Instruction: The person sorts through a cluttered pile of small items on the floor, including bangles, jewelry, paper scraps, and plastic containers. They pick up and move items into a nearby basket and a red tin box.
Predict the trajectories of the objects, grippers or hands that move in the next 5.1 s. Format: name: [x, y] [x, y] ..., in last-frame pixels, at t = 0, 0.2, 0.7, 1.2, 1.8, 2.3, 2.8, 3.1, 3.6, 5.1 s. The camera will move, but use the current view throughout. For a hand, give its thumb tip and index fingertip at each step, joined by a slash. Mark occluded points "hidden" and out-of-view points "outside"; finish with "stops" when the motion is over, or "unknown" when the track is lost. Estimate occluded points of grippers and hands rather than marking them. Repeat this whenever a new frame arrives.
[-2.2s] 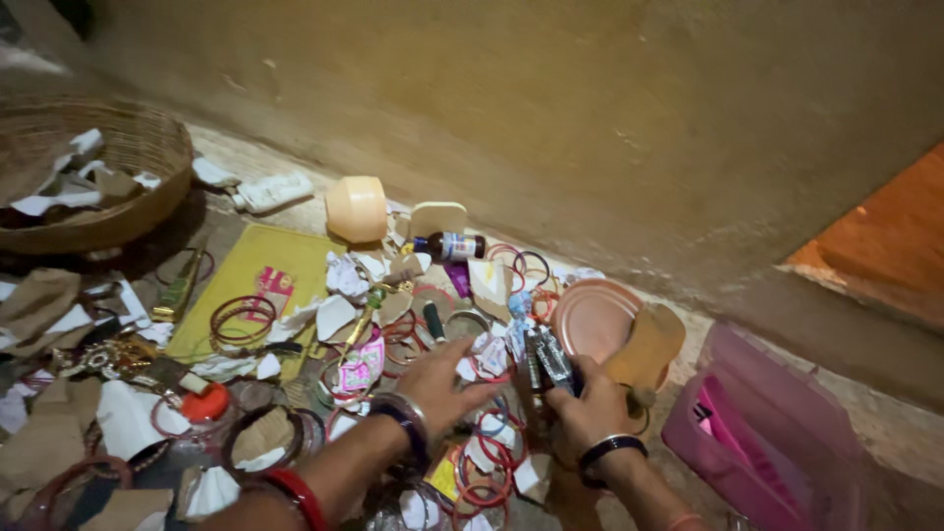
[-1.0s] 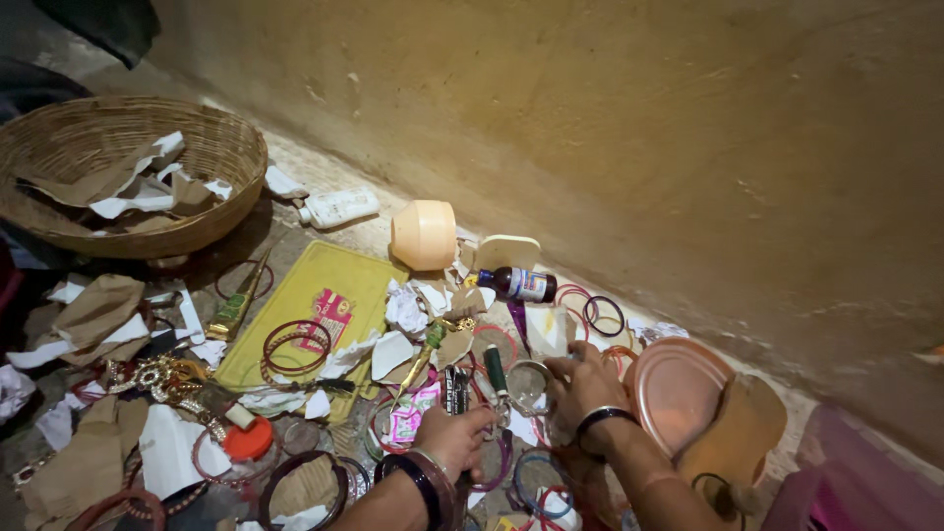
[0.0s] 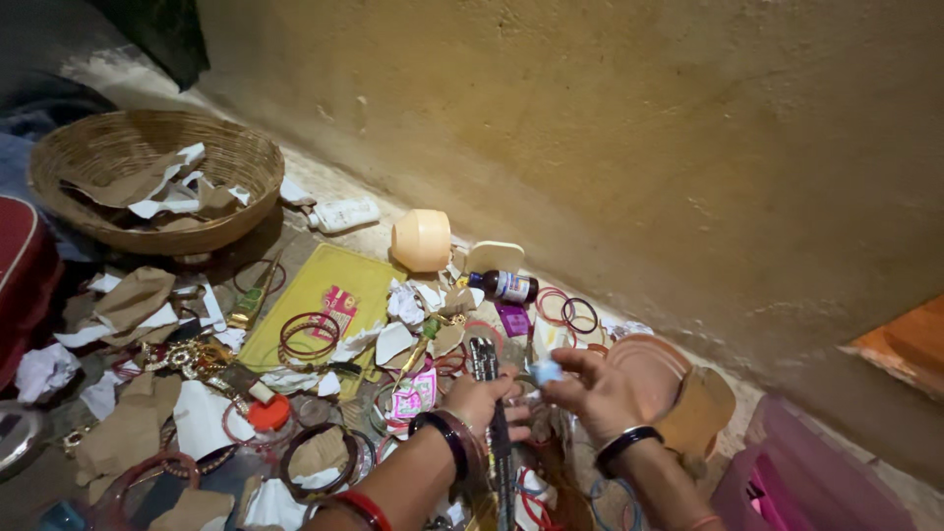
long black printed packaging strips: [496, 413] [509, 421] [464, 411] [468, 427] [466, 429] [487, 433] [489, 445] [478, 439] [459, 436] hidden
crumpled light blue wrapper: [546, 372] [524, 381] [490, 377] [482, 386] [492, 385] [514, 388] [500, 397] [491, 394] [468, 389] [444, 340]
small white printed wrapper: hidden hidden [539, 406] [539, 406] [570, 414] [537, 395] [518, 409] [507, 403] [488, 403] hidden
left hand: [510, 373]/[517, 374] [516, 358]/[527, 366] [493, 354]/[485, 349] [484, 365]/[486, 362] [487, 368]/[489, 364] [504, 379]/[499, 370] [513, 386]/[511, 380] [499, 377]/[498, 378] [487, 383]/[478, 374] [473, 337]/[473, 335]
right hand: [553, 388]/[556, 360] [517, 393]/[523, 353] [559, 426]/[581, 385] [546, 476]/[549, 415] [576, 438]/[583, 422] [553, 407]/[553, 390] [500, 430]/[516, 431] [527, 412]/[529, 402] [513, 384]/[527, 365] [465, 402]/[477, 366]

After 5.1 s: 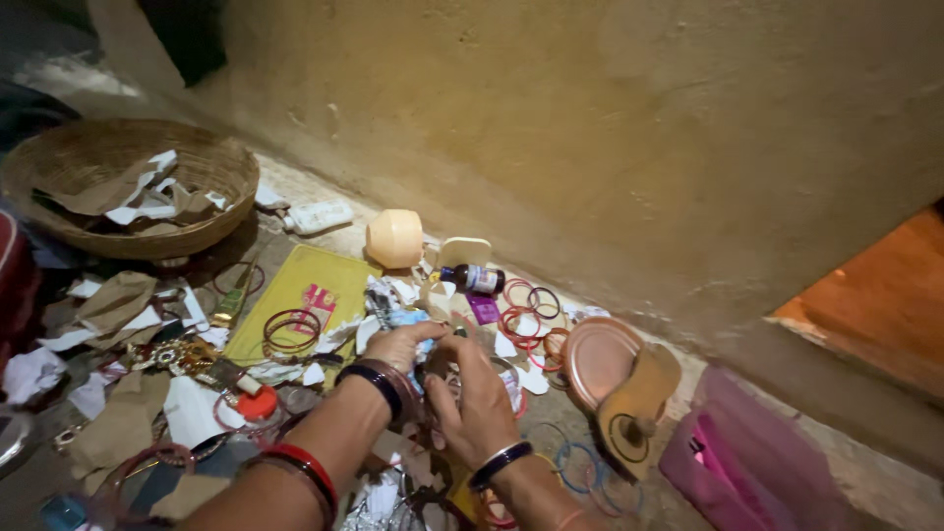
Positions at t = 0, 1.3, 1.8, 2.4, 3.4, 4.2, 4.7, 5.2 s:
long black printed packaging strips: hidden [411, 290] [467, 295] hidden hidden [337, 264] [298, 250] [235, 225]
crumpled light blue wrapper: [413, 327] [444, 310] [473, 339] hidden [450, 309] [344, 245] [296, 233] [201, 193]
small white printed wrapper: hidden [431, 366] [488, 341] hidden [454, 323] [345, 246] [300, 236] [209, 180]
left hand: [441, 322]/[441, 321] [432, 316]/[433, 315] [518, 365]/[514, 340] [490, 325]/[492, 334] [451, 266]/[454, 270] [288, 203]/[300, 220] [237, 197]/[265, 200] [56, 169]/[139, 163]
right hand: [434, 379]/[444, 347] [454, 353]/[460, 343] [506, 327]/[505, 321] [463, 324]/[472, 289] [474, 291]/[461, 288] [297, 266]/[298, 253] [248, 248]/[258, 199] [190, 220]/[216, 199]

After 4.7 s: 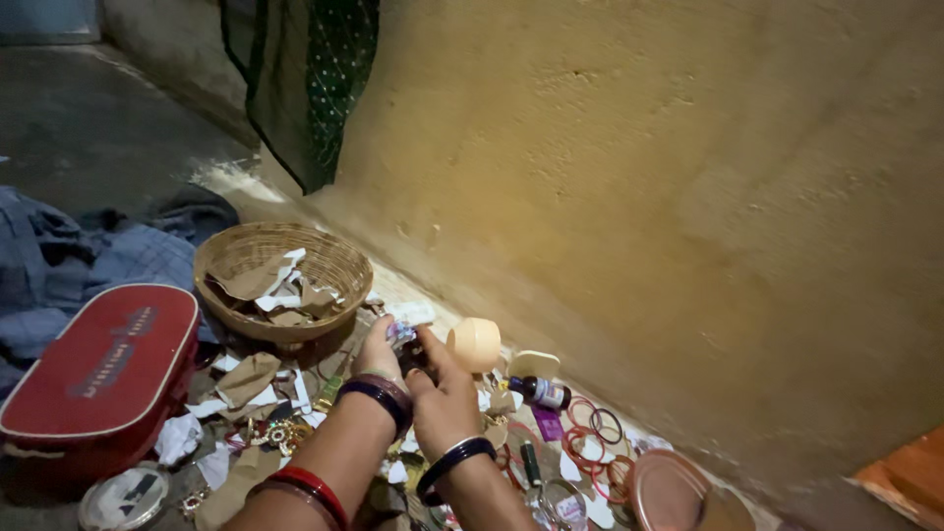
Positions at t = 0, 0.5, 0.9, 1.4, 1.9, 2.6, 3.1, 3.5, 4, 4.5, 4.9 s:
long black printed packaging strips: [413, 355] [360, 323] [258, 274] stops
crumpled light blue wrapper: [400, 330] [331, 287] [330, 276] stops
small white printed wrapper: [404, 335] [341, 278] [342, 289] stops
small blue and clear wrapper: hidden hidden hidden hidden outside outside [543, 529] [522, 529] outside outside outside
white and clear plastic packet: hidden hidden hidden hidden hidden outside outside outside outside outside [606, 515]
left hand: [386, 312]/[406, 316] [271, 282]/[317, 275] [225, 270]/[278, 267] [324, 320]/[364, 332] [490, 400]/[496, 406] outside outside/[550, 508] [526, 503]/[530, 496] [560, 510]/[559, 521] [563, 493]/[588, 512] [591, 503]/[593, 510]
right hand: [412, 373]/[421, 328] [369, 341]/[381, 319] [360, 353]/[375, 331] [424, 407]/[422, 396] [597, 484]/[592, 473] outside/[589, 513] outside outside outside [632, 516]/[638, 513] [595, 527]/[606, 519]

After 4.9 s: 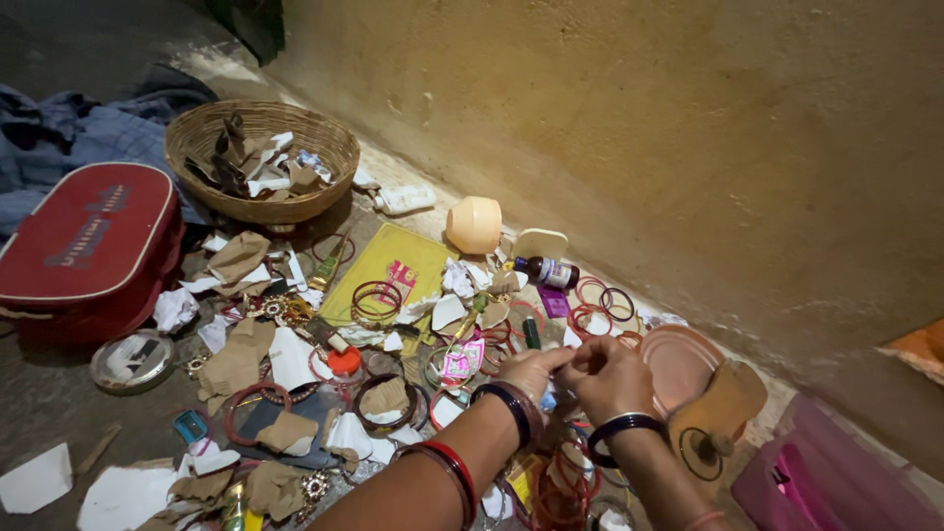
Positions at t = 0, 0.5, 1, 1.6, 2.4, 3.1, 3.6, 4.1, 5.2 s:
small blue and clear wrapper: [547, 398] [543, 388] hidden hidden hidden [489, 391] [487, 389] [487, 396] [510, 367]
left hand: [568, 348]/[571, 355] [555, 330]/[561, 334] [514, 305]/[511, 332] [492, 312]/[501, 324] [500, 347]/[497, 366] [499, 352]/[497, 369] [495, 350]/[496, 367] [503, 347]/[500, 361] [527, 323]/[535, 326]
right hand: [571, 368]/[583, 362] [548, 364]/[547, 352] [582, 364]/[574, 345] [604, 392]/[609, 380] [601, 392]/[603, 388] [610, 403]/[604, 381] [619, 421]/[616, 411] [606, 430]/[620, 425] [515, 343]/[518, 330]

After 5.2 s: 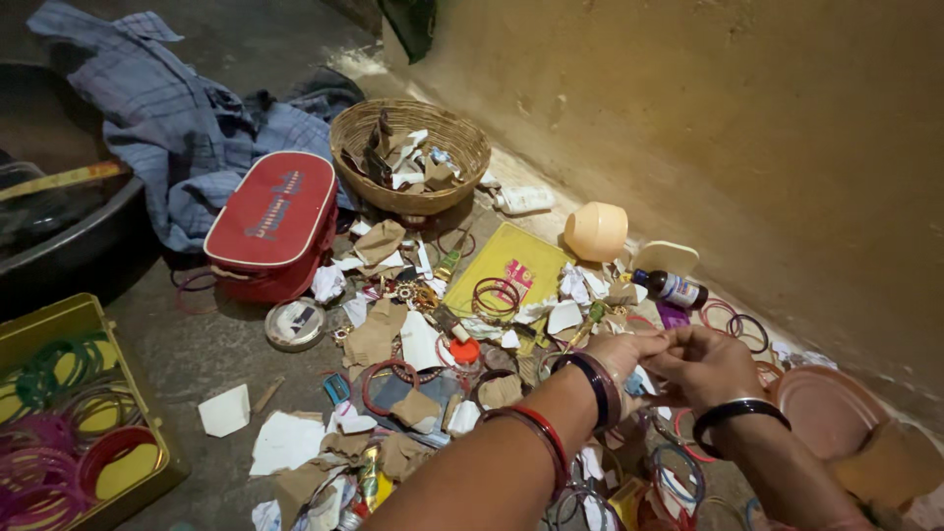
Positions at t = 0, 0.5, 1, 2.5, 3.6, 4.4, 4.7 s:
pink and white printed packet: [582, 361] [582, 361] [582, 361] hidden hidden hidden [570, 394]
left hand: [662, 339]/[669, 344] [596, 294]/[587, 312] [563, 313]/[545, 326] [609, 310]/[586, 323] [584, 326]/[571, 330] [589, 353]/[582, 370] [597, 357]/[590, 370]
right hand: [652, 358]/[655, 346] [680, 373]/[688, 360] [592, 393]/[589, 367] [642, 373]/[637, 352] [670, 416]/[654, 406] [631, 390]/[645, 388] [641, 401]/[651, 403]

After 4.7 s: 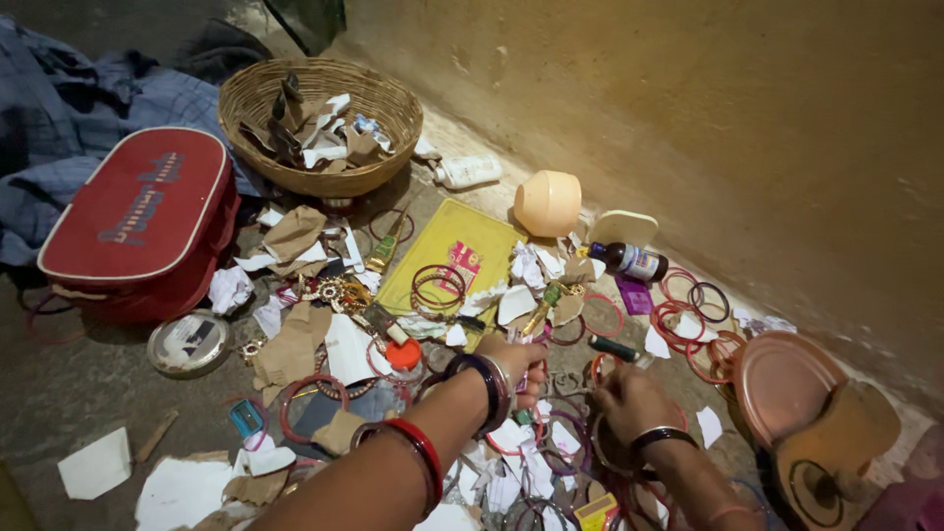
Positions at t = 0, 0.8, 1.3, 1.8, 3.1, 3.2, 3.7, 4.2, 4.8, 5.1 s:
pink and white printed packet: [524, 383] [583, 388] [576, 376] [583, 368] [593, 361] [585, 358] [534, 329] [500, 289] [507, 318] [505, 344]
thin red bangle: [605, 370] [604, 363] [607, 331] [637, 338] [656, 363] [645, 363] [566, 341] [528, 288] [550, 301] [555, 331]
left hand: [547, 349]/[540, 365] [610, 356]/[607, 368] [606, 332]/[614, 349] [628, 303]/[626, 333] [646, 315]/[646, 342] [641, 323]/[638, 344] [576, 325]/[574, 330] [536, 272]/[532, 284] [556, 267]/[564, 284] [564, 298]/[575, 329]
right hand: [598, 391]/[608, 390] [623, 378]/[619, 385] [640, 371]/[637, 360] [631, 350]/[604, 354] [591, 406]/[599, 366] [601, 406]/[606, 364] [596, 415]/[590, 407] [634, 411]/[624, 406] [611, 375]/[604, 359] [627, 327]/[606, 343]

